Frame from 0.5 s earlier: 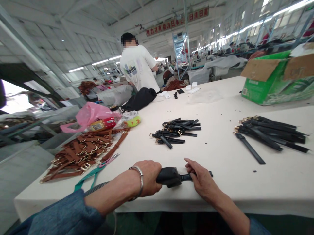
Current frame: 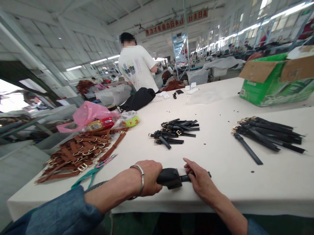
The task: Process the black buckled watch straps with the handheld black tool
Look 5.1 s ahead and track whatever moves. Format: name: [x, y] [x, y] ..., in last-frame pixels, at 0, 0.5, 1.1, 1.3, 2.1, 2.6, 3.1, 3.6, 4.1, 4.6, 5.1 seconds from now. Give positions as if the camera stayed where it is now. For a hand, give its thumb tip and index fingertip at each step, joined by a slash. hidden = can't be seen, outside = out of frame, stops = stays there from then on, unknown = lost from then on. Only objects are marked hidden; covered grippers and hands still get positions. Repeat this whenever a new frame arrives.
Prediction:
black handheld trimmer tool: [167, 178] [170, 176] [176, 177] [167, 173] [154, 171] [141, 168] [141, 167] [143, 168] [147, 170] [160, 188] [164, 186]
black buckled strap: [189, 178] [190, 177] [192, 179] [190, 178] [188, 179] [238, 142] [244, 136] stops
black buckled strap: [164, 141] [164, 141] [164, 141] [164, 141] [164, 141] [164, 141] [164, 142] [183, 167] [188, 178] [189, 179] [191, 179]
left hand: [163, 185]/[160, 178] [166, 186]/[163, 179] [168, 188]/[164, 180] [161, 184]/[158, 178] [151, 183]/[150, 180] [139, 177]/[139, 179] [139, 176]/[140, 178] [141, 177]/[141, 179] [147, 179]/[145, 179] [154, 200]/[152, 193] [155, 198]/[153, 192]
right hand: [193, 176]/[184, 160] [193, 176]/[184, 160] [193, 176]/[184, 162] [193, 176]/[185, 162] [191, 182]/[182, 176] [237, 146]/[235, 140] [165, 144]/[165, 140] [186, 168]/[180, 164] [186, 186]/[180, 176] [184, 184]/[179, 181] [190, 184]/[180, 171]

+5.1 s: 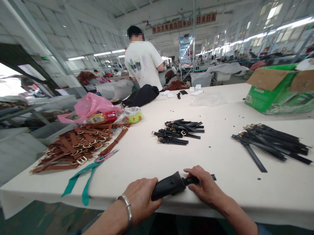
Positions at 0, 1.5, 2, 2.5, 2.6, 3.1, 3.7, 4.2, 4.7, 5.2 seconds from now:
black handheld trimmer tool: [168, 186] [165, 187] [165, 188] [162, 189] [166, 188] [159, 189] [170, 187] [169, 187] [158, 187] [162, 185]
left hand: [159, 198]/[157, 191] [158, 201]/[155, 195] [157, 202]/[154, 195] [154, 202]/[152, 196] [156, 201]/[153, 195] [152, 202]/[150, 197] [163, 201]/[158, 195] [160, 200]/[157, 194] [151, 199]/[148, 196] [155, 198]/[151, 193]
right hand: [194, 185]/[184, 171] [187, 176]/[186, 179] [187, 176]/[187, 179] [194, 186]/[184, 178] [192, 185]/[184, 179] [186, 175]/[186, 180] [190, 183]/[185, 181] [191, 182]/[185, 180] [191, 183]/[184, 180] [190, 181]/[183, 180]

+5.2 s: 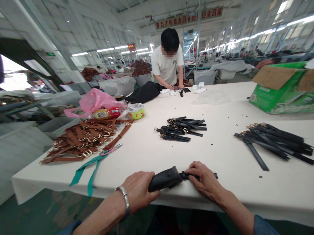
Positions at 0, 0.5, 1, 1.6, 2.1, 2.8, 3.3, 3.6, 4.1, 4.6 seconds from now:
black handheld trimmer tool: [165, 180] [165, 171] [175, 174] [180, 171] [179, 173] [183, 174] [163, 173] [170, 172] [159, 173] [163, 179]
left hand: [158, 191]/[154, 186] [160, 184]/[155, 179] [170, 183]/[164, 177] [176, 181]/[170, 174] [173, 181]/[168, 175] [175, 184]/[171, 177] [158, 184]/[153, 179] [165, 183]/[160, 179] [154, 185]/[150, 182] [157, 193]/[152, 188]
right hand: [191, 177]/[185, 175] [191, 179]/[184, 177] [197, 180]/[188, 160] [198, 180]/[190, 163] [198, 180]/[191, 162] [199, 180]/[191, 164] [198, 180]/[191, 168] [197, 180]/[191, 169] [195, 179]/[191, 176] [196, 183]/[192, 183]

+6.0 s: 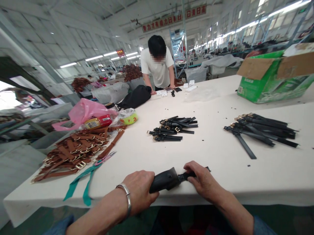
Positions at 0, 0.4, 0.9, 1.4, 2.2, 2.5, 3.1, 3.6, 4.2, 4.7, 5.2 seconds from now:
black handheld trimmer tool: [164, 180] [169, 179] [164, 173] [170, 179] [166, 183] [171, 176] [166, 176] [153, 182] [158, 188] [156, 187] [158, 183]
left hand: [157, 191]/[152, 186] [160, 190]/[157, 184] [157, 186]/[153, 182] [163, 191]/[159, 186] [160, 195]/[156, 188] [163, 188]/[160, 181] [160, 188]/[155, 184] [148, 198]/[144, 195] [151, 204]/[148, 198] [149, 201]/[150, 191] [152, 199]/[150, 196]
right hand: [192, 179]/[185, 172] [192, 180]/[185, 173] [192, 182]/[185, 176] [191, 180]/[183, 174] [191, 179]/[183, 175] [192, 179]/[184, 174] [190, 180]/[184, 175] [190, 181]/[183, 174] [185, 182]/[180, 178] [186, 183]/[183, 178] [180, 184]/[181, 180]

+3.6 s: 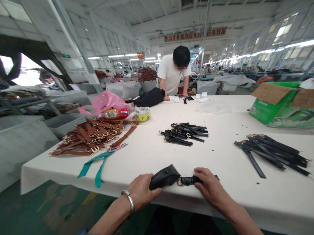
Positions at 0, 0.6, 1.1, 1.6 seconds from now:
black handheld trimmer tool: [164, 178] [169, 184] [167, 183] [169, 180]
left hand: [159, 190]/[155, 187] [162, 196]/[159, 191] [161, 193]/[160, 185] [163, 193]/[160, 190]
right hand: [198, 184]/[192, 177] [194, 183]/[190, 179] [195, 185]/[192, 180] [189, 185]/[190, 182]

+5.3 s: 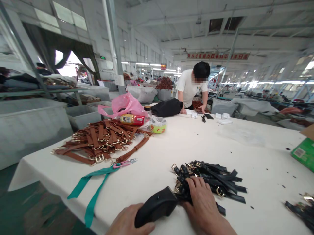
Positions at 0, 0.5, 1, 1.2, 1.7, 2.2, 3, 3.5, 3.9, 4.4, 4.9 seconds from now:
black handheld trimmer tool: hidden [157, 205] [157, 205] [156, 205] [158, 207] outside outside outside outside outside outside
black buckled strap: [197, 204] [197, 203] [193, 207] [202, 207] outside outside outside outside outside outside outside
right hand: [186, 201]/[185, 182] [191, 206]/[184, 183] [199, 206]/[191, 194] [212, 210]/[197, 195] outside outside outside outside outside stops

